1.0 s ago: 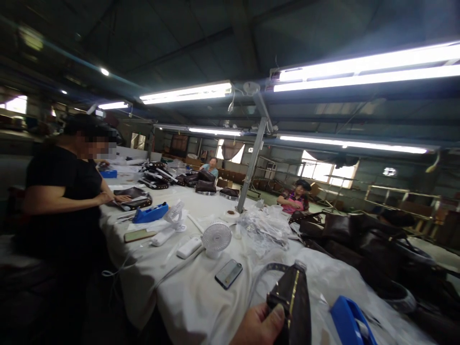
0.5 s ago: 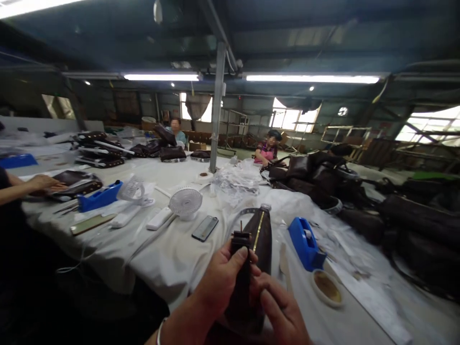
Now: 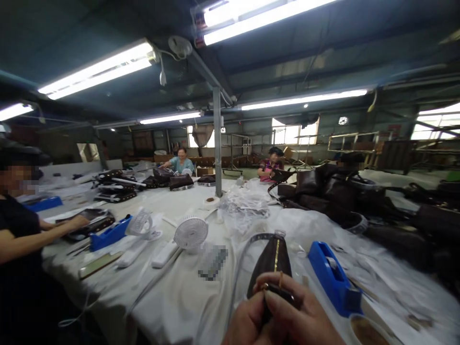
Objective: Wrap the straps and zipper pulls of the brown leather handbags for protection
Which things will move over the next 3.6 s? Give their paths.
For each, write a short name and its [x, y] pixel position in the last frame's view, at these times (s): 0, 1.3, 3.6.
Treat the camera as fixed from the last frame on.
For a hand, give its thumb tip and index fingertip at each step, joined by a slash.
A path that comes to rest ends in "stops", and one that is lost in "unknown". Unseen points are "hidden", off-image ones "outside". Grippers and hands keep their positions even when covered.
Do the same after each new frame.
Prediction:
brown leather handbag with gold buckle strap: [272, 287] [279, 303] hidden
left hand: [288, 312]/[291, 310] [273, 304]/[278, 297] unknown
right hand: [271, 295]/[259, 281] [285, 245]/[279, 253] [386, 306]/[379, 304]

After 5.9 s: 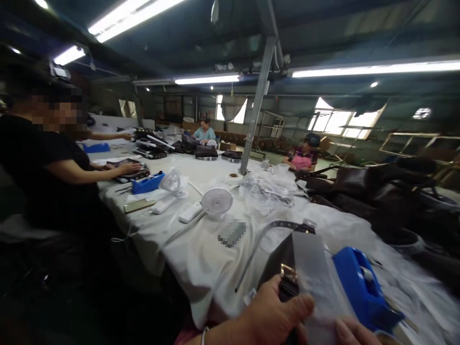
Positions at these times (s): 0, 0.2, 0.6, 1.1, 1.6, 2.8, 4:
brown leather handbag with gold buckle strap: [284, 273] [284, 272] [297, 272] [310, 298] [330, 308] [315, 317] [313, 305]
translucent white wrapping strip: [314, 283] [310, 287] [304, 289] [360, 300] [347, 278] [328, 251] [319, 270]
left hand: [312, 301]/[305, 293] [318, 305]/[305, 283] [313, 309]/[304, 279] [301, 263]/[298, 261] [330, 280]/[331, 300] [332, 288]/[333, 315] [326, 303]/[322, 286]

